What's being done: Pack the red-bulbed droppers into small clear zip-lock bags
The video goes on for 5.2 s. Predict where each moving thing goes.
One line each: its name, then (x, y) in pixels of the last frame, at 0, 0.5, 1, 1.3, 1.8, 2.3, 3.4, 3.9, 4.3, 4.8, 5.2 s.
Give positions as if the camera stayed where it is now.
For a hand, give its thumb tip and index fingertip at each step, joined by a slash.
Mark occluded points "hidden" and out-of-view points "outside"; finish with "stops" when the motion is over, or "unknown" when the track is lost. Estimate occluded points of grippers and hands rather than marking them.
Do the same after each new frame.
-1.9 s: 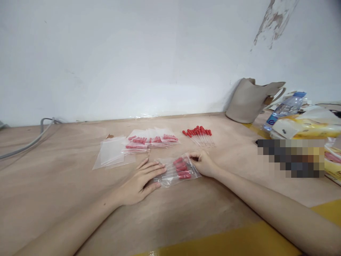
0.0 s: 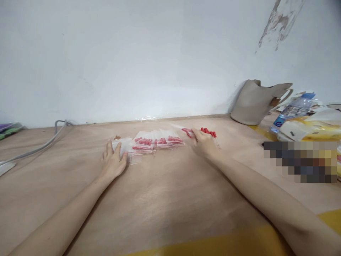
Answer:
clear zip bag of red droppers: (184, 134) (169, 139) (173, 139) stops
clear zip bag: (119, 148) (116, 148) (125, 139) (174, 167) (173, 171) (174, 171) (175, 169) (174, 171) (176, 172) (175, 170) (179, 170)
red-bulbed dropper: hidden hidden hidden hidden (199, 131) (200, 151) (189, 167) (181, 172) (179, 175) stops
left hand: (125, 151)/(120, 143) (119, 154)/(119, 152) (118, 147)/(122, 140) (157, 177)/(167, 172) (154, 185)/(168, 176) (158, 190)/(169, 176) (163, 185)/(173, 170) (163, 185)/(173, 171) (166, 189)/(172, 174) (165, 186)/(172, 171) (163, 182)/(173, 174)
right hand: (193, 135)/(191, 132) (175, 144)/(173, 141) (191, 135)/(192, 138) (191, 138)/(194, 140) (197, 133)/(199, 128) (196, 148)/(205, 139) (194, 169)/(192, 168) (189, 172)/(186, 172) (189, 170)/(193, 170) (188, 173)/(193, 170) (193, 154)/(194, 154)

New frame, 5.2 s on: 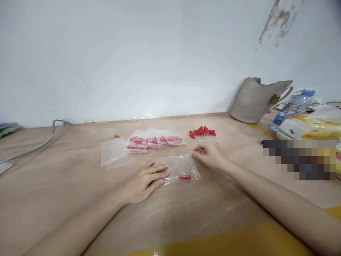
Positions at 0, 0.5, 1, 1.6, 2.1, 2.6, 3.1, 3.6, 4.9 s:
red-bulbed dropper: hidden hidden (202, 138) (193, 158) (182, 168) (179, 171) stops
red-bulbed dropper: hidden hidden hidden hidden hidden hidden (196, 131) (204, 147) (189, 161)
left hand: (162, 181)/(172, 173) (162, 182)/(171, 173) (163, 181)/(170, 172) (163, 180)/(169, 163) (163, 181)/(170, 164) (163, 180)/(172, 168) (163, 180)/(170, 165) stops
right hand: (192, 153)/(194, 152) (194, 137)/(195, 136) (202, 134)/(201, 135) (196, 159)/(197, 157) (190, 166)/(190, 165) (196, 138)/(196, 139) (195, 129)/(196, 130) (203, 143)/(211, 141) (193, 163)/(190, 162)

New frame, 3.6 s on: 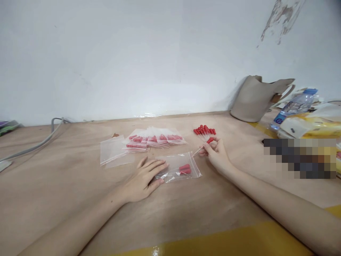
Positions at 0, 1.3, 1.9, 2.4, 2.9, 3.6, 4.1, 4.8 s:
red-bulbed dropper: (204, 146) (189, 160) (184, 164) (181, 166) (177, 167) stops
right hand: (203, 142)/(211, 140) (193, 162)/(189, 161) (187, 161)/(190, 163) (191, 157)/(193, 161) (195, 150)/(197, 151) (197, 134)/(201, 135) (200, 140)/(207, 130) (201, 144)/(204, 142)

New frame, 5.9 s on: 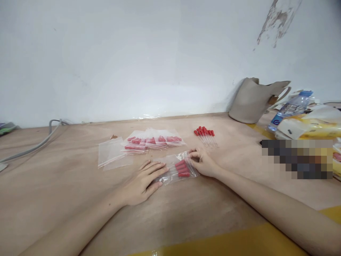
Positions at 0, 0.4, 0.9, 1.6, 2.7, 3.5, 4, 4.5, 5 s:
clear zip bag: (176, 168) (177, 167) (177, 168) (177, 167) (178, 168) (177, 168) (189, 147) (177, 136) (177, 137)
red-bulbed dropper: (177, 175) (177, 175) (177, 175) (177, 175) (177, 175) (177, 175) (194, 156) hidden hidden
red-bulbed dropper: (177, 171) (177, 171) (177, 171) (177, 171) (177, 171) (177, 171) (193, 152) hidden hidden
red-bulbed dropper: (176, 169) (176, 169) (176, 169) (176, 169) (176, 169) (176, 169) (192, 149) hidden hidden
red-bulbed dropper: (175, 166) (175, 166) (175, 166) (175, 166) (175, 166) (175, 166) (189, 146) hidden hidden
red-bulbed dropper: hidden hidden hidden (197, 135) (182, 163) (173, 164) (188, 142) hidden hidden
left hand: (161, 182)/(170, 170) (160, 183)/(169, 170) (161, 183)/(170, 170) (161, 183)/(170, 171) (160, 183)/(170, 170) (160, 183)/(170, 170) (151, 166)/(154, 156) (121, 152)/(119, 145) (116, 157)/(114, 164)
right hand: (186, 160)/(186, 162) (202, 137)/(203, 138) (197, 134)/(199, 137) (196, 134)/(199, 128) (192, 164)/(189, 162) (188, 150)/(188, 154) (201, 138)/(201, 142) (183, 134)/(184, 135) (187, 132)/(188, 133)

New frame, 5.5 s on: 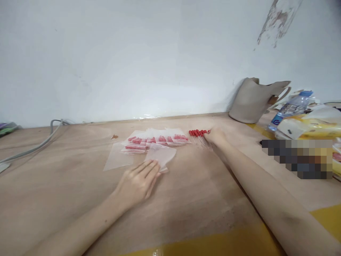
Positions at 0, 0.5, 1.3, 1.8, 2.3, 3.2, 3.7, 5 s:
clear zip bag: (159, 158) (167, 175) (161, 171) (159, 171) hidden hidden (171, 170) (176, 168)
red-bulbed dropper: (211, 136) (204, 126) (198, 151) (191, 156) (191, 158) (178, 169) (185, 168) (182, 168)
left hand: (157, 175)/(162, 166) (166, 186)/(168, 174) (164, 182)/(169, 170) (164, 188)/(173, 174) unknown
right hand: (205, 135)/(208, 137) (202, 121)/(204, 125) (202, 144)/(205, 143) (193, 149)/(197, 147) (194, 152)/(197, 149) (183, 173)/(185, 167) (192, 167)/(188, 165) (188, 165)/(194, 166)

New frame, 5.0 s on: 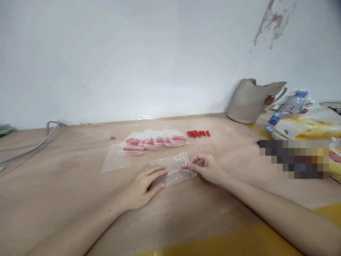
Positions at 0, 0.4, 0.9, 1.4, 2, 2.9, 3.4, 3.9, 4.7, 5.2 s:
red-bulbed dropper: (180, 169) (178, 171) (177, 172) (175, 171) (174, 178) stops
red-bulbed dropper: (210, 139) (210, 139) (210, 139) (210, 139) (210, 139) (204, 145) (191, 157) (185, 170) (174, 173) (174, 173)
right hand: (186, 166)/(192, 167) (185, 165)/(191, 167) (187, 164)/(193, 167) (188, 162)/(192, 164) (192, 156)/(195, 158) (202, 137)/(208, 128) (196, 152)/(200, 149) (195, 169)/(194, 168) (207, 136)/(208, 134) (203, 136)/(205, 134)

